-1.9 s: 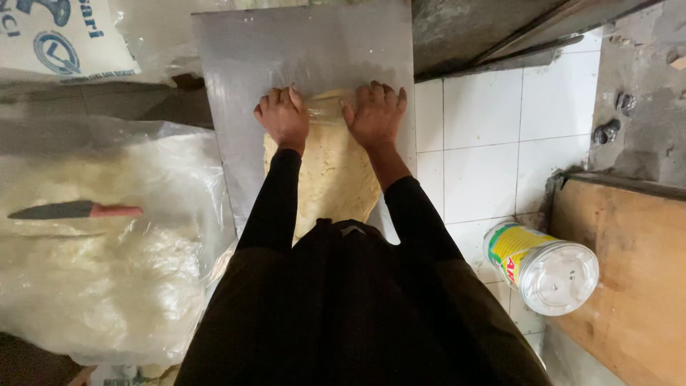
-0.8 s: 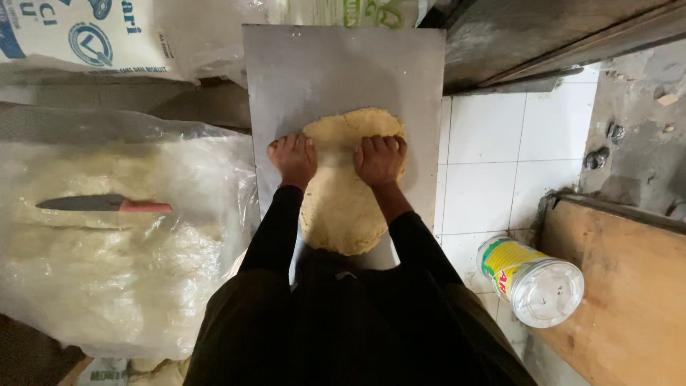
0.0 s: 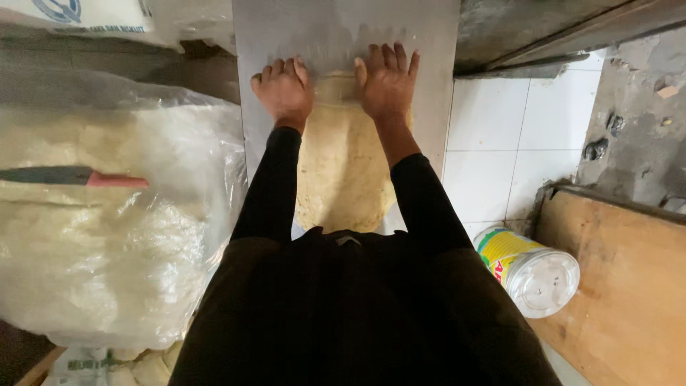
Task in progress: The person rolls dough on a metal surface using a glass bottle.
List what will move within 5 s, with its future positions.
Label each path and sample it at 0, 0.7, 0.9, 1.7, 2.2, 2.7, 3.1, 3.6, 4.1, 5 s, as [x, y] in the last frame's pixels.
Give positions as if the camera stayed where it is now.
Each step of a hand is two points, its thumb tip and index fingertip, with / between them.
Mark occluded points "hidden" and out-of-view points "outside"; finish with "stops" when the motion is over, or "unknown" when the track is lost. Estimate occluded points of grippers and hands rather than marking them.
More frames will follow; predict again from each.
clear glass bottle: [336, 89] [334, 243] [332, 237] [334, 126] [329, 112] [355, 236] [374, 205] [379, 147] [365, 95] [323, 235]
left hand: [297, 61]/[295, 64] [308, 243]/[301, 234] [306, 228]/[301, 223] [292, 104]/[288, 110] [292, 96]/[287, 95] [331, 239]/[322, 221] [348, 187]/[345, 183] [346, 127]/[342, 133] [329, 63]/[324, 72] [298, 231]/[291, 224]
right hand: [359, 61]/[375, 46] [343, 254]/[367, 226] [345, 241]/[364, 218] [369, 105]/[376, 107] [352, 111]/[375, 100] [366, 249]/[394, 224] [401, 210]/[407, 198] [403, 134]/[413, 126] [398, 51]/[412, 49] [343, 241]/[363, 220]

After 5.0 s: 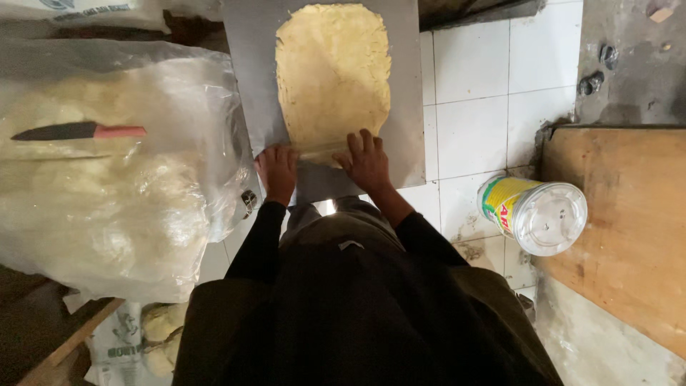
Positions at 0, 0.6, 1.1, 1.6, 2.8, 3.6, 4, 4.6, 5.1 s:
clear glass bottle: [319, 154] [307, 133] [289, 76] [274, 31] [308, 142] [292, 82] [289, 55] [297, 1] [314, 93]
left hand: [297, 155]/[290, 149] [280, 126]/[277, 127] [257, 71]/[257, 78] [230, 9]/[233, 28] [284, 143]/[278, 135] [263, 77]/[262, 78] [256, 48]/[257, 51] outside [291, 94]/[279, 92]
right hand: [337, 157]/[353, 134] [325, 127]/[328, 113] [307, 58]/[311, 46] outside [323, 143]/[332, 123] [312, 66]/[318, 57] [311, 37]/[317, 29] outside [331, 112]/[341, 74]

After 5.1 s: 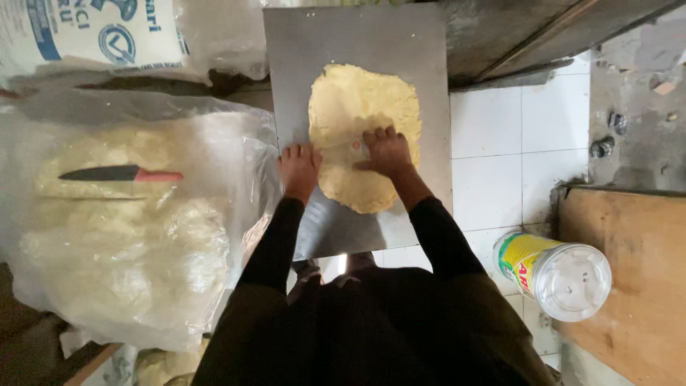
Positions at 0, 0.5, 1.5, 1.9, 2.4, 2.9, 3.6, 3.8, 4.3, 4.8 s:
clear glass bottle: [342, 151] [368, 181] [366, 90] [367, 91] [356, 177] [384, 125] [375, 67] [376, 85] [358, 162] [355, 107]
left hand: [320, 152]/[309, 149] [351, 173]/[347, 163] [338, 69]/[336, 80] [339, 71]/[335, 82] [339, 191]/[330, 173] [369, 114]/[365, 111] [350, 34]/[345, 47] [353, 61]/[347, 69] [335, 173]/[330, 152] [338, 96]/[334, 95]
right hand: [357, 169]/[368, 136] [390, 177]/[399, 166] [389, 67]/[395, 72] [389, 66]/[400, 65] [377, 177]/[390, 158] [407, 107]/[408, 110] [396, 29]/[403, 35] [395, 62]/[406, 65] [373, 174]/[385, 148] [373, 97]/[379, 94]

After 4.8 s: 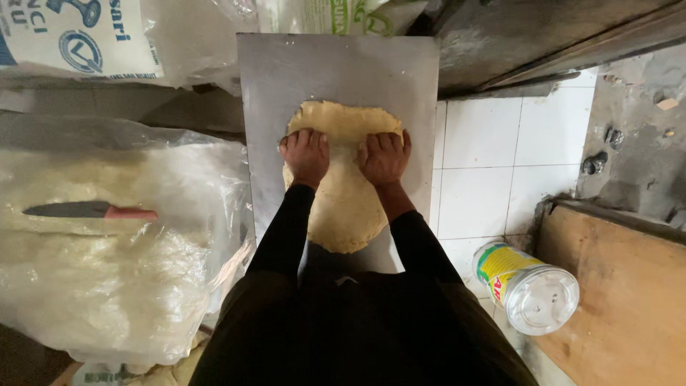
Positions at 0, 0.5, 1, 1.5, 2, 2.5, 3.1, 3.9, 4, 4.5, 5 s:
clear glass bottle: [343, 152] [347, 101] [339, 93] [340, 181] [332, 232] [334, 275] [333, 254] [323, 243] [320, 239] [320, 233] [327, 236]
left hand: [325, 138]/[321, 136] [323, 67]/[319, 75] [316, 68]/[311, 74] [317, 173]/[313, 167] [322, 237]/[308, 221] [325, 280]/[315, 260] [313, 243]/[308, 241] [299, 231]/[296, 233] [303, 232]/[297, 231] [306, 222]/[301, 225] [317, 228]/[311, 229]
right hand: [362, 144]/[369, 140] [364, 83]/[374, 86] [354, 84]/[378, 61] [344, 192]/[369, 169] [345, 246]/[357, 220] [348, 279]/[352, 267] [340, 264]/[355, 243] [342, 249]/[346, 235] [333, 246]/[337, 229] [330, 243]/[333, 225] [339, 249]/[342, 228]

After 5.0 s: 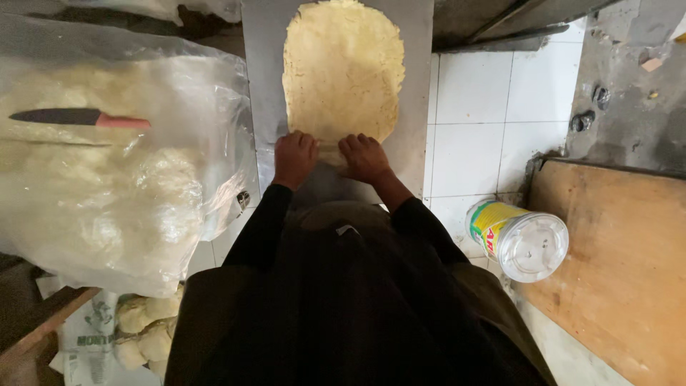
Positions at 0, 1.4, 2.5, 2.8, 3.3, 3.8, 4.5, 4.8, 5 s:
clear glass bottle: [328, 152] [342, 142] [350, 99] [348, 78] [341, 122] [322, 137] [318, 72] [316, 58] [315, 67]
left hand: [318, 140]/[312, 142] [328, 133]/[324, 132] [321, 88]/[316, 92] [315, 47]/[311, 59] [316, 120]/[307, 115] [304, 133]/[299, 121] [290, 54]/[287, 57] [279, 29]/[278, 39] [286, 53]/[280, 53]
right hand: [340, 170]/[342, 147] [355, 157]/[362, 131] [376, 83]/[381, 85] [379, 56]/[385, 60] [362, 137]/[366, 103] [333, 141]/[344, 120] [343, 57]/[348, 58] [343, 29]/[350, 35] [334, 61]/[348, 51]

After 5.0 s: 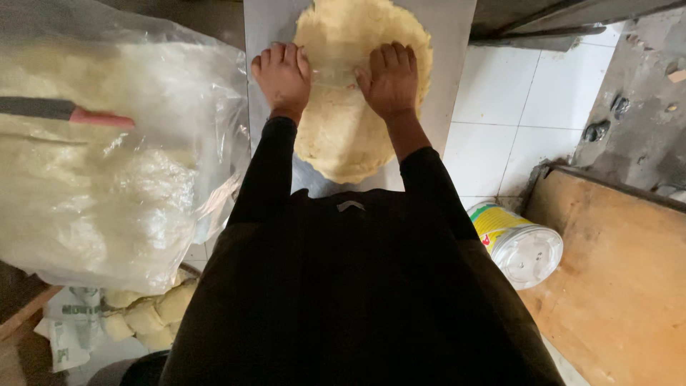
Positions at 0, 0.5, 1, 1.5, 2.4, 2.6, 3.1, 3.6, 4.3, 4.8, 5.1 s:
clear glass bottle: [333, 73] [321, 174] [331, 102] [334, 34] [351, 175] [366, 185] [381, 121] [383, 69] [386, 19] [390, 110] [382, 148]
left hand: [301, 51]/[294, 50] [299, 173]/[292, 161] [296, 85]/[295, 85] [291, 5]/[291, 13] [331, 177]/[323, 161] [349, 183]/[344, 168] [359, 106]/[355, 102] [361, 48]/[354, 53] outside [355, 107]/[352, 101] [352, 143]/[349, 135]
right hand: [357, 70]/[375, 59] [336, 185]/[347, 161] [342, 111]/[363, 80] [353, 32]/[381, 20] [366, 189]/[378, 158] [376, 196]/[389, 172] [401, 109]/[409, 100] [407, 54]/[417, 58] outside [385, 120]/[418, 93] [376, 162]/[406, 132]

